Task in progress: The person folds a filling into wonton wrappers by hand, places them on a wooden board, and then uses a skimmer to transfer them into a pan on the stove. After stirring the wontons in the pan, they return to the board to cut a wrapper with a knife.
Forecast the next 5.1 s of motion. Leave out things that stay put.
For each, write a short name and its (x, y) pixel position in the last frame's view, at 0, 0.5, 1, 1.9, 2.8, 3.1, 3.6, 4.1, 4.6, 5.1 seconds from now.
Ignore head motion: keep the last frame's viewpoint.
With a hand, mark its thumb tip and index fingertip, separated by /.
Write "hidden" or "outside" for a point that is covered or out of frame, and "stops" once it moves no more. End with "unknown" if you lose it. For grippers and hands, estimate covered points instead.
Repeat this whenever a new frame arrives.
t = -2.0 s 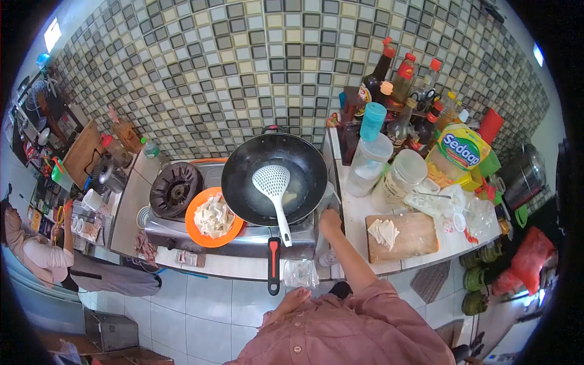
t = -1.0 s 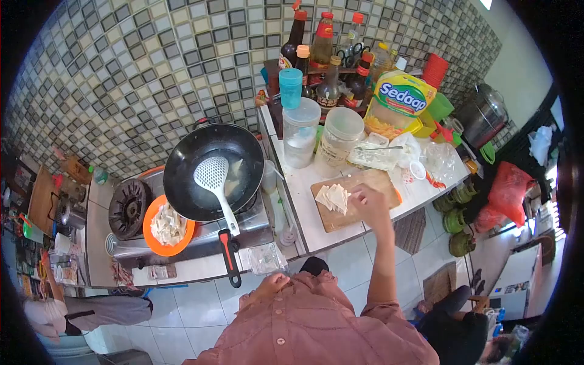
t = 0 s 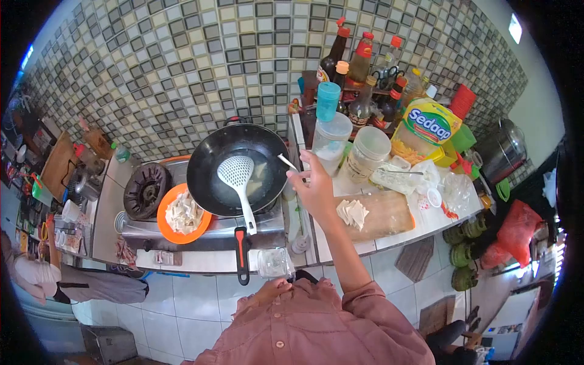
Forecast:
white slotted skimmer: (238, 180) (238, 180) (238, 180) (238, 180) (241, 160) (264, 166) (255, 182) (251, 149) (237, 170) (271, 164)
folded triangular wonton: hidden hidden (357, 214) (283, 187) hidden hidden hidden hidden hidden hidden
left hand: (290, 286)/(287, 288) (290, 283)/(288, 287) (290, 285)/(287, 287) (288, 284)/(286, 288) (242, 273)/(237, 272) (246, 268)/(250, 272) (248, 269)/(248, 275) (247, 271)/(247, 275) (248, 269)/(246, 268) (241, 260)/(252, 264)
right hand: (293, 172)/(303, 158) (363, 207)/(367, 199) (354, 217)/(363, 208) (291, 185)/(299, 170) (263, 172)/(266, 171) (295, 172)/(301, 165) (280, 198)/(287, 193) (272, 163)/(283, 168) (265, 180)/(275, 181) (293, 176)/(301, 178)

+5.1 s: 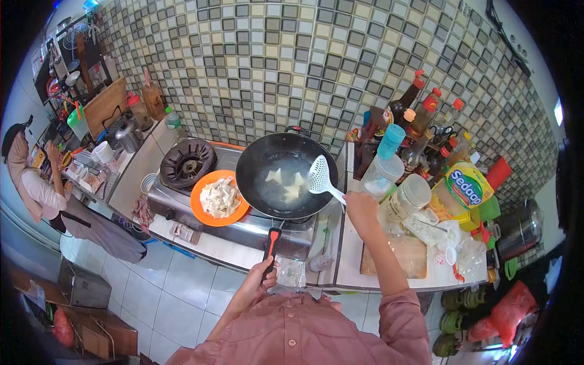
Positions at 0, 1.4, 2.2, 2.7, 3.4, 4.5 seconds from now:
white slotted skimmer: (323, 181) (273, 177) (275, 167) (275, 176) (263, 178) (283, 158)
right hand: (344, 198)/(349, 202) (317, 195)/(312, 192) (305, 199)/(304, 198) (321, 199)/(317, 197) (291, 214)/(289, 211) (304, 194)/(305, 191)

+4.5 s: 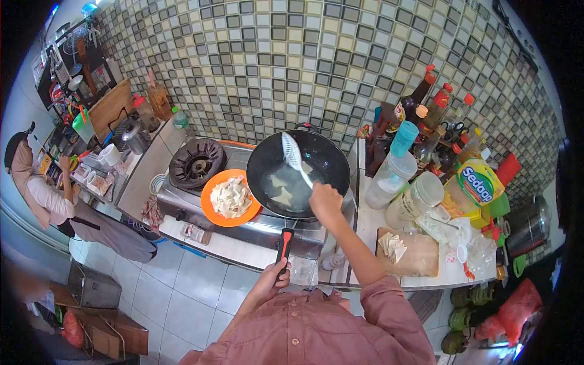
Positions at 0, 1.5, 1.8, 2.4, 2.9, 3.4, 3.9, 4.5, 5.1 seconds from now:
white slotted skimmer: (295, 157) (323, 158) (288, 165) (282, 201) (281, 193) (306, 204) (313, 206) (316, 203) (292, 194)
right hand: (317, 193)/(318, 190) (342, 192)/(343, 191) (319, 198)/(319, 197) (323, 230)/(322, 230) (314, 219)/(322, 220) (348, 201)/(359, 205) (360, 198)/(369, 203) (360, 199)/(370, 203) (329, 198)/(339, 209)

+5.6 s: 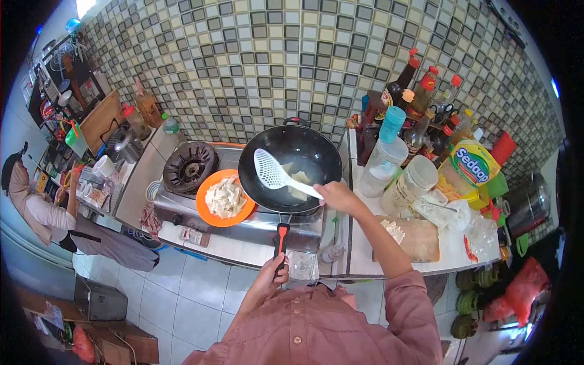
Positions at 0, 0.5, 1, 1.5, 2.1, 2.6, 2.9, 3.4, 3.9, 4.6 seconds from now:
white slotted skimmer: (278, 175) (299, 156) (300, 151) (306, 149) (325, 157) (279, 167) (275, 177) (315, 150) (282, 182) (313, 186)
right hand: (315, 188)/(322, 202) (340, 180)/(344, 197) (342, 186)/(346, 199) (350, 192)/(353, 206) (347, 187)/(354, 197) (297, 195)/(306, 198) (304, 205)/(315, 205) (338, 180)/(349, 186) (317, 206)/(326, 202) (362, 215)/(369, 216)

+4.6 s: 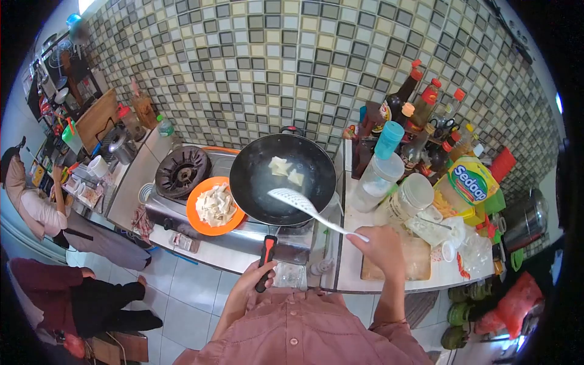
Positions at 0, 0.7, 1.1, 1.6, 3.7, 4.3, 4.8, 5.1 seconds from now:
white slotted skimmer: (301, 204) (269, 190) (272, 200) (292, 197) (303, 212) (304, 213) (296, 178) (298, 179)
right hand: (350, 237)/(358, 238) (289, 225)/(299, 227) (297, 234)/(306, 236) (321, 232)/(322, 235) (331, 243)/(329, 241) (332, 246)/(328, 242) (325, 199)/(324, 199) (325, 195)/(332, 191)

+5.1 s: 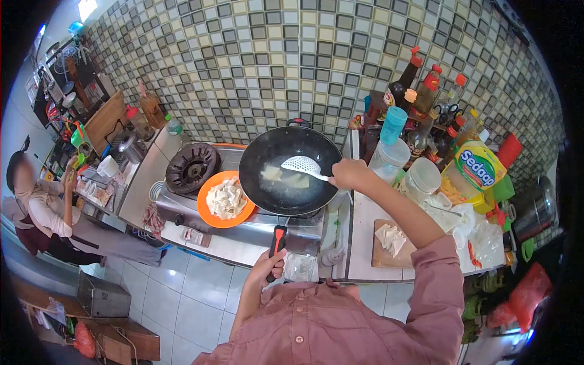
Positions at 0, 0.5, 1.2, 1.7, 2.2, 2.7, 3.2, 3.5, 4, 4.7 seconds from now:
white slotted skimmer: (306, 167) (323, 172) (308, 154) (302, 161) (296, 167) (297, 161) (296, 166) (293, 167) (309, 154) (311, 164)
right hand: (332, 182)/(340, 178) (350, 183)/(359, 185) (347, 170)/(344, 168) (341, 176)/(341, 175) (335, 183)/(333, 181) (334, 184)/(334, 181) (335, 187)/(333, 185) (333, 186)/(332, 184) (346, 174)/(347, 174) (348, 192)/(351, 190)

